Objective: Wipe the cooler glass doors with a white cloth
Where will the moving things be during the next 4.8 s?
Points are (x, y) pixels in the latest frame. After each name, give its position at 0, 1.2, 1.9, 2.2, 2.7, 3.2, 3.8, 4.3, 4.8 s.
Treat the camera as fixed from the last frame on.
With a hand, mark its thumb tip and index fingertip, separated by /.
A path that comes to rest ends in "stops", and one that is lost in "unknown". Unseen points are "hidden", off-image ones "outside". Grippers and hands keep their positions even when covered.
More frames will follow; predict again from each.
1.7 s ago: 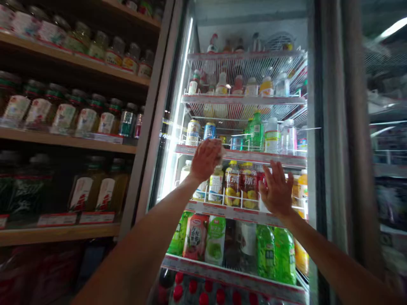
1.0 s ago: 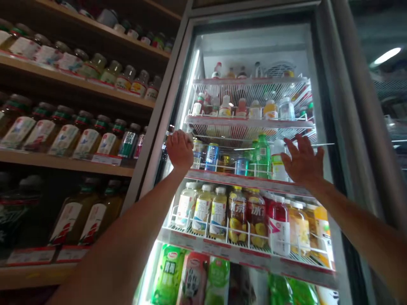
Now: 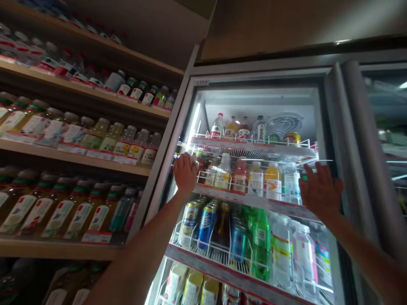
white cloth: (191, 160) (205, 143) (210, 136) (252, 150) (250, 156) (237, 162) (227, 178) (226, 172) (236, 174)
left hand: (197, 163)/(195, 153) (213, 143)/(209, 134) (214, 138)/(211, 130) (251, 157)/(253, 146) (249, 162)/(252, 150) (235, 165)/(238, 154) (225, 184)/(230, 173) (224, 180)/(228, 169) (234, 181)/(238, 170)
right hand: (297, 179)/(302, 165) (319, 142)/(320, 130) (297, 146)/(302, 136) (298, 148)/(303, 138) (279, 149)/(286, 138) (261, 151)/(268, 139) unknown

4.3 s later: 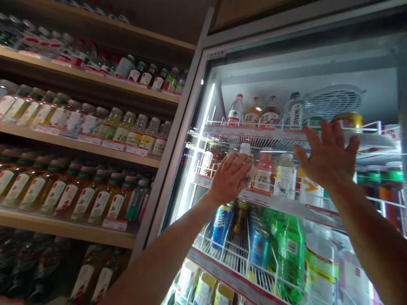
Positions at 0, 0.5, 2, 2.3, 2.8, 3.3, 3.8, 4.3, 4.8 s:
white cloth: (245, 167) (260, 170) (225, 164) (204, 165) (197, 168) (194, 166) (192, 168) (205, 168) (238, 151)
left hand: (244, 177)/(249, 163) (256, 179)/(262, 165) (229, 173)/(229, 157) (211, 173)/(209, 159) (204, 174)/(202, 160) (199, 172)/(197, 158) (200, 176)/(199, 162) (212, 179)/(213, 164) (238, 176)/(228, 149)
right hand: (296, 144)/(305, 127) (296, 146)/(302, 130) (294, 157)/(294, 136) (295, 162)/(299, 144) (296, 163)/(299, 145) (296, 163)/(299, 145) (295, 165)/(299, 148) (297, 165)/(300, 149) (230, 174)/(227, 156)

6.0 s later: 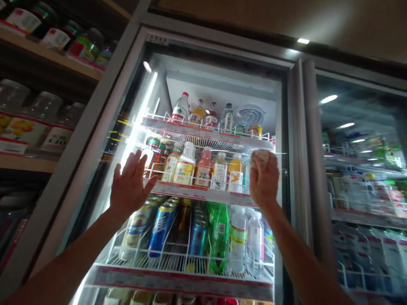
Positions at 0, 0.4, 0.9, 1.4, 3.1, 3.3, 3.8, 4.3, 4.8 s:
white cloth: (261, 158) (287, 178) (287, 197) (280, 194) (252, 185) (187, 196) (177, 199) (192, 192) (187, 203)
left hand: (156, 177)/(147, 155) (150, 182)/(141, 162) (142, 195)/(134, 173) stops
right hand: (252, 171)/(251, 156) (271, 185)/(273, 172) (267, 202)/(270, 189) (259, 200)/(262, 187) (239, 198)/(241, 181) (191, 213)/(181, 197) (186, 212)/(175, 197) (197, 205)/(191, 188) (195, 218)/(186, 202)

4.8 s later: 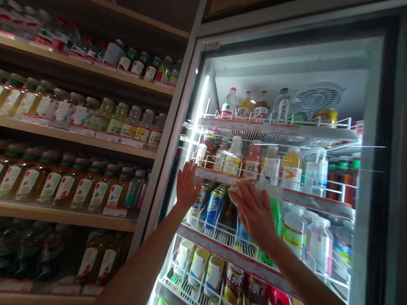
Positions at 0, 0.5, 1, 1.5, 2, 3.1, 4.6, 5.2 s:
white cloth: (239, 189) (267, 203) (243, 191) (322, 206) (286, 187) (339, 188) (248, 211) (213, 167)
left hand: (201, 180)/(197, 165) (198, 181)/(195, 166) (199, 183)/(196, 167) (201, 187)/(195, 170) (202, 187)/(196, 170) (201, 187)/(196, 169) (191, 207)/(192, 192) (172, 209)/(178, 197)
right hand: (247, 203)/(238, 188) (273, 216)/(266, 198) (246, 204)/(239, 186) (317, 209)/(323, 192) (276, 201)/(274, 181) (323, 203)/(323, 184) (245, 229)/(237, 212) (208, 189)/(202, 173)

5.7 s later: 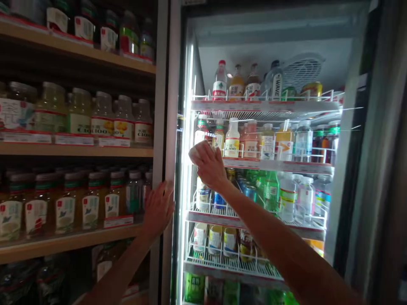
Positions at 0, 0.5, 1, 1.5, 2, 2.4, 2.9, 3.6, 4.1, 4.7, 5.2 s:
white cloth: (198, 152) (256, 157) (298, 148) (319, 131) (326, 108) (331, 87) (313, 84) (240, 108) (261, 102) (248, 118) (268, 118)
left hand: (172, 202)/(173, 187) (208, 177)/(208, 161) (215, 174)/(215, 160) (229, 142)/(227, 125) (229, 139)/(225, 123) (224, 133)/(220, 120) (210, 117)/(200, 104) stops
right hand: (199, 169)/(188, 157) (253, 174)/(247, 162) (292, 165)/(287, 152) (309, 149)/(305, 135) unknown

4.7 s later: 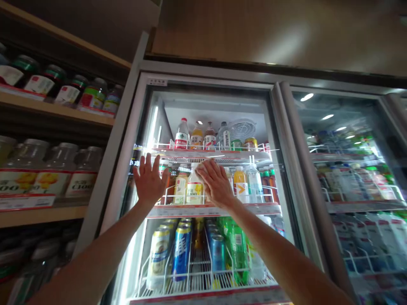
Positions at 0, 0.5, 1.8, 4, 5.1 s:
white cloth: (203, 169) (219, 168) (154, 150) (281, 179) (248, 199)
left hand: (167, 169)/(159, 155) (167, 169)/(159, 156) (130, 177)/(130, 163) (180, 195)/(178, 177) (180, 204)/(177, 185)
right hand: (209, 180)/(201, 167) (224, 178)/(220, 164) (158, 161)/(148, 150) (271, 186)/(269, 172) (237, 220)/(231, 204)

